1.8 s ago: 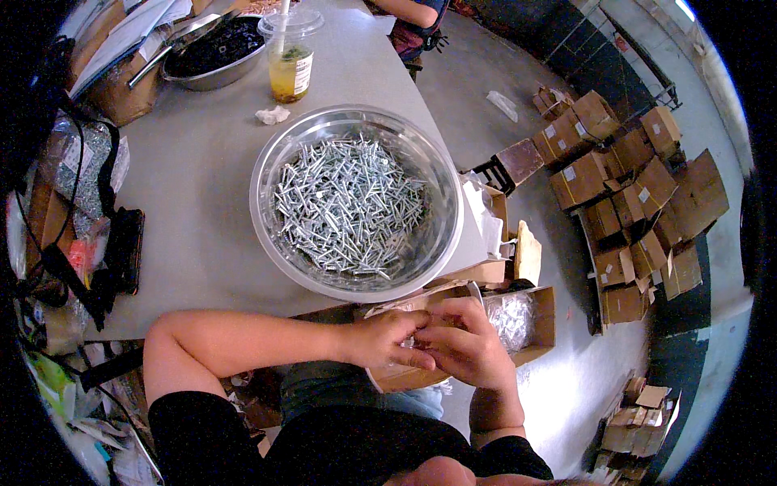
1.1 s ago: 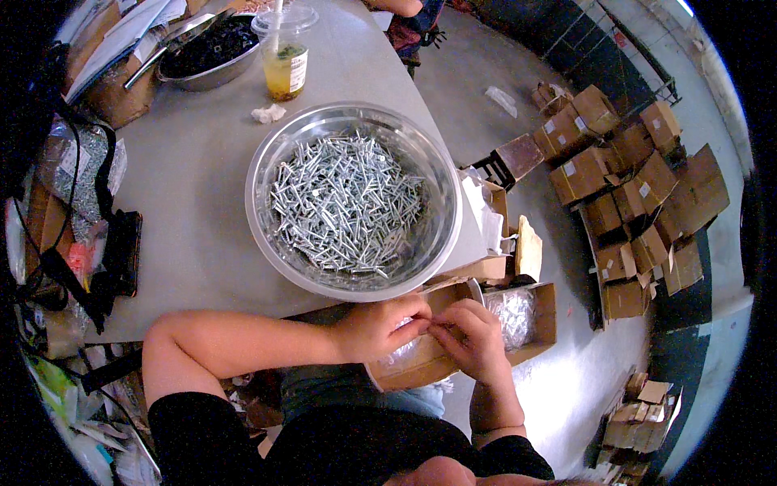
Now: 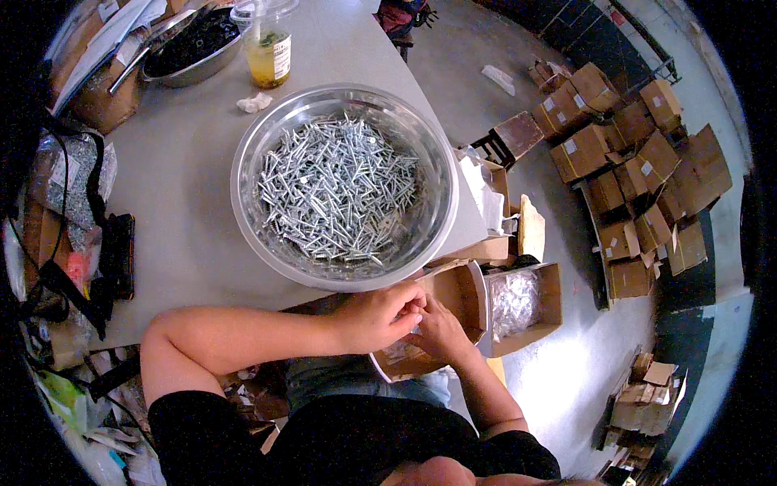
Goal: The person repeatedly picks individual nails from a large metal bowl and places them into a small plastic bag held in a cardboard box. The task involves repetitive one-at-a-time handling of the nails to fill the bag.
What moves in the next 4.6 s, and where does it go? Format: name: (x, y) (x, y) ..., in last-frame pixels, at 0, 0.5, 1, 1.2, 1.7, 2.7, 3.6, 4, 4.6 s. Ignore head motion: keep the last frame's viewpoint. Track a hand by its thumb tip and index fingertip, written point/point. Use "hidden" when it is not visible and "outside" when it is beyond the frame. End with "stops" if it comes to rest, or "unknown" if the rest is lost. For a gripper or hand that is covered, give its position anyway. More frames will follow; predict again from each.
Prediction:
left hand: (417, 318)/(416, 307) (416, 324)/(420, 310) (422, 319)/(422, 308) (423, 321)/(421, 307) (426, 327)/(421, 321) (425, 337)/(412, 336) (365, 281)/(362, 280) (371, 298)/(363, 293) (392, 313)/(393, 301)
right hand: (408, 327)/(402, 310) (432, 328)/(434, 324) (415, 280)/(414, 251) (377, 298)/(374, 263) (403, 267)/(398, 256) (371, 257)/(373, 250) (376, 308)/(388, 296) (385, 304)/(395, 292) (376, 299)/(384, 284)

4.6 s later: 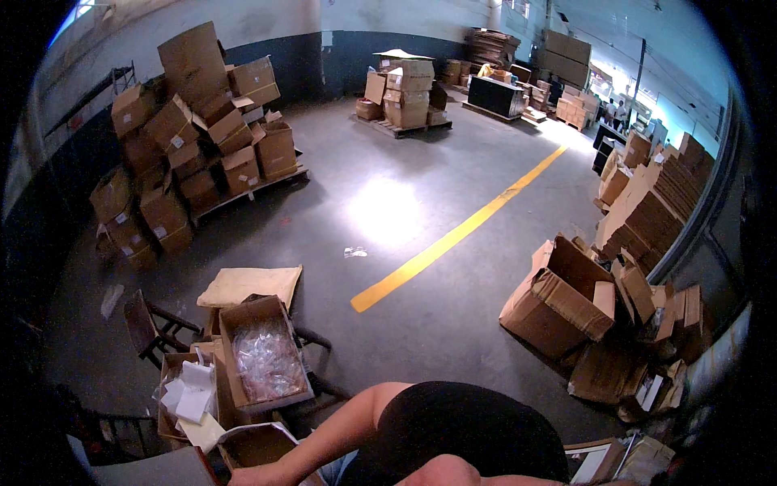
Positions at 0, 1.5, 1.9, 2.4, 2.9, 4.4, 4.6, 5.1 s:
small clear plastic bag: hidden outside outside (260, 463) hidden hidden hidden hidden
left hand: outside outside outside outside outside outside outside outside/(265, 484)
right hand: outside outside outside (260, 456)/(255, 458) outside (290, 479)/(283, 475) (281, 485)/(273, 482) outside

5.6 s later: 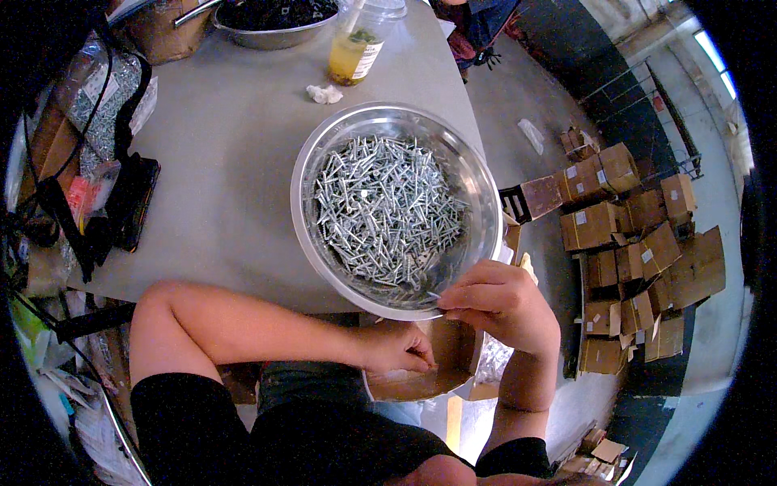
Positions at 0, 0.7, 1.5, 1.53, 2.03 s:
silver nail: (433, 295) (465, 345) (443, 357) (443, 357) hidden
left hand: (426, 376)/(423, 369) (434, 362)/(434, 358) (429, 377)/(420, 363) (427, 379)/(420, 362) (425, 394)/(427, 360)
right hand: (454, 315)/(447, 298) (474, 348)/(478, 341) (453, 366)/(456, 357) (451, 364)/(454, 356) (426, 376)/(430, 357)

